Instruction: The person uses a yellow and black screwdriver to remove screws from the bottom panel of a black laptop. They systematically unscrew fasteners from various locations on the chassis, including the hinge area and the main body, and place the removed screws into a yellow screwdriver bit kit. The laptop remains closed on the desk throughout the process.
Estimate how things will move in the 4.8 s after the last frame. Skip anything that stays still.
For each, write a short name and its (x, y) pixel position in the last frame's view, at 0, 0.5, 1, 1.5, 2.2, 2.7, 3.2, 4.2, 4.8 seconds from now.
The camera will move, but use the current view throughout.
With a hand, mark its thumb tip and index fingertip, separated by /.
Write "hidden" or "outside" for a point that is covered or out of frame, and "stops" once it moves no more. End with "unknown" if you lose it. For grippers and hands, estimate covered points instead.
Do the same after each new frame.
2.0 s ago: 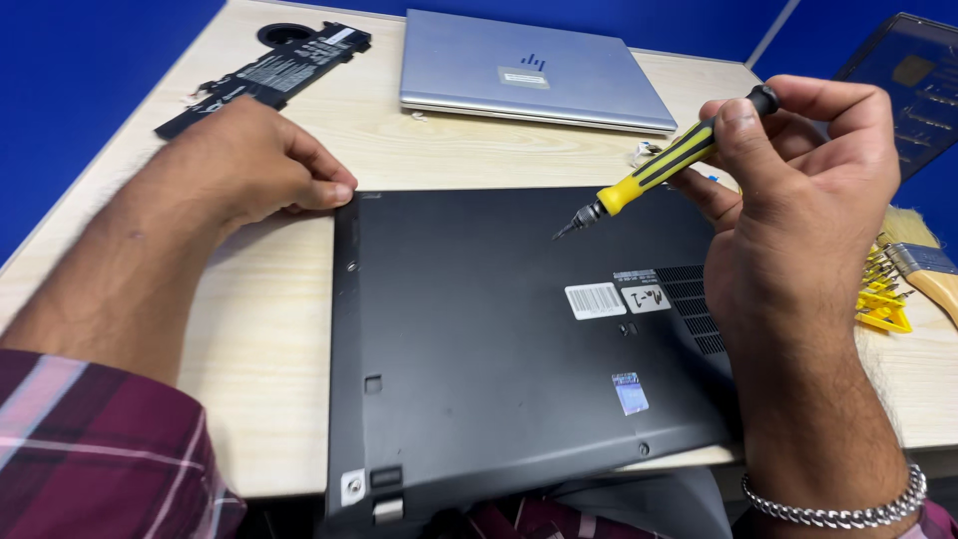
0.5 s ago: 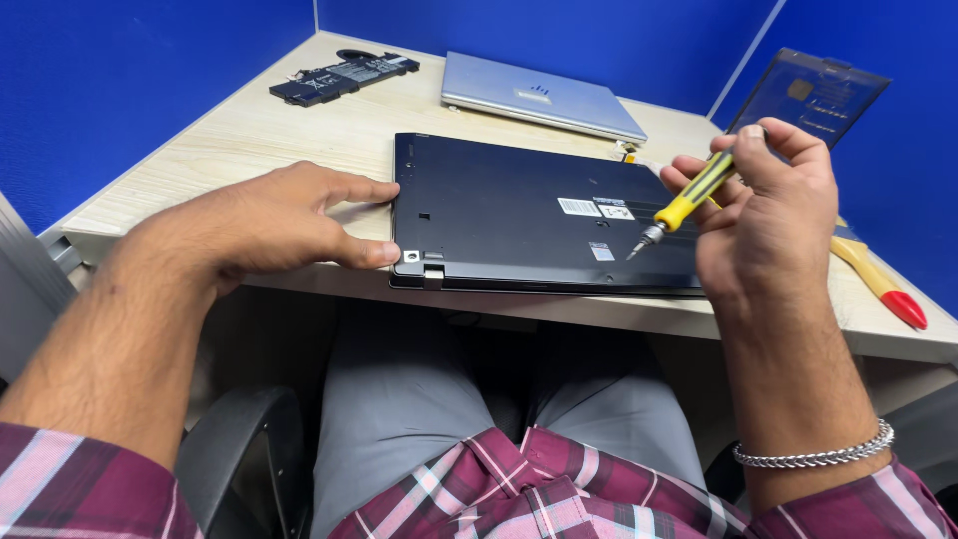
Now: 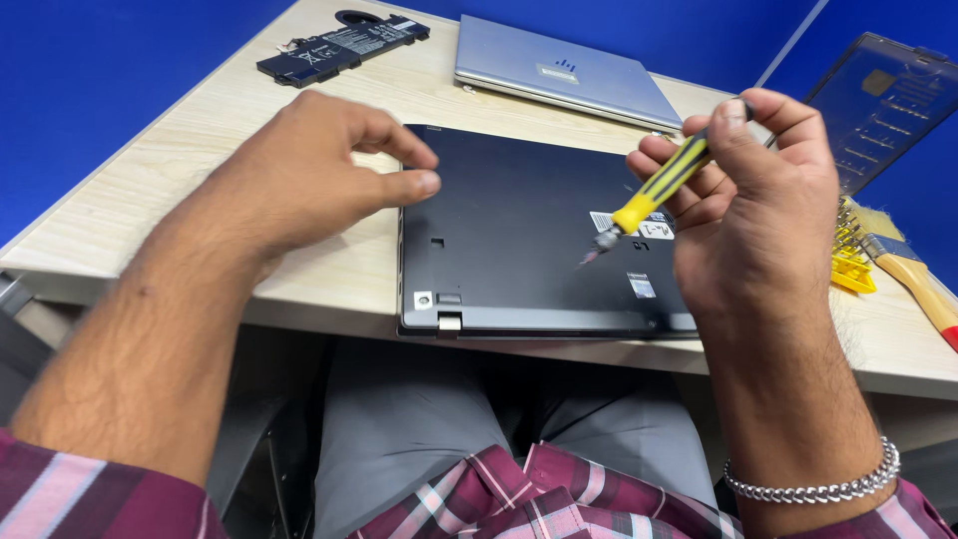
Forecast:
yellow and black screwdriver: (666, 181) (681, 134) (856, 150) (952, 184) outside (950, 160) (778, 120) (558, 93) (498, 123)
left hand: (442, 188)/(435, 170) (605, 151)/(597, 154) (731, 192)/(716, 186) (793, 199)/(798, 201) (792, 212)/(794, 201) (798, 192)/(789, 185) (659, 184)/(614, 165) (456, 223)/(402, 215) (423, 264)/(362, 227)
right hand: (732, 108)/(743, 99) (751, 89)/(771, 97) (830, 157)/outside (907, 189)/outside (920, 181)/outside (936, 151)/outside (788, 105)/(897, 91) (531, 96)/(680, 3) (447, 130)/(599, 24)

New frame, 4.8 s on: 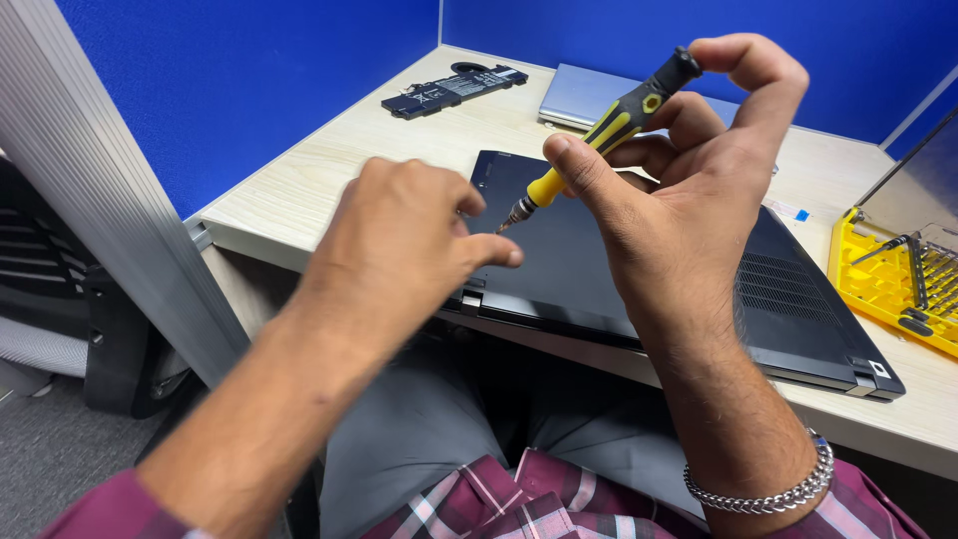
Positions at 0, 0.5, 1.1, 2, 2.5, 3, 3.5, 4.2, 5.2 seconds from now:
yellow and black screwdriver: (599, 141) (517, 159) (524, 161) (517, 166) (469, 161) (456, 175) (447, 189) (459, 204) (444, 213)
left hand: (517, 255)/(471, 220) (445, 263)/(438, 306) (451, 275)/(465, 311) (451, 276)/(465, 311) (450, 278)/(462, 315) (449, 277)/(454, 316) (442, 278)/(446, 308) (438, 289)/(436, 308) (435, 294)/(431, 312)
right hand: (556, 145)/(693, 68) (492, 165)/(579, 52) (516, 183)/(596, 90) (497, 179)/(616, 49) (468, 158)/(497, 60) (448, 130)/(480, 81) (425, 137)/(462, 91) (435, 147)/(485, 118) (419, 142)/(450, 104)

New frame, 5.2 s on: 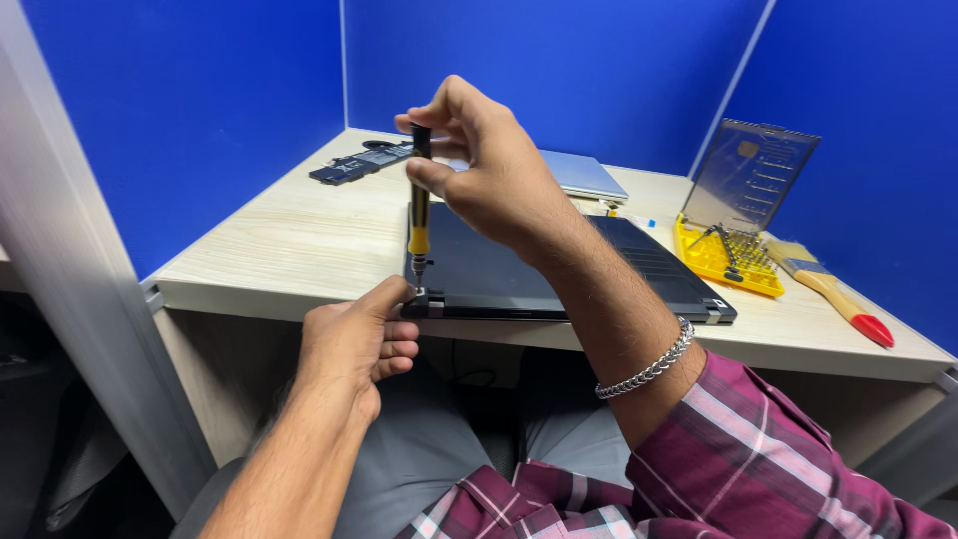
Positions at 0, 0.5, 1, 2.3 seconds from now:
yellow and black screwdriver: (421, 207) (398, 205) (406, 207) (425, 202)
left hand: (408, 290)/(403, 312) (407, 286)/(403, 307) (408, 286)/(404, 308) (388, 268)/(374, 273)
right hand: (400, 157)/(421, 129) (375, 174)/(389, 145) (373, 171)/(410, 145) (425, 186)/(425, 117)

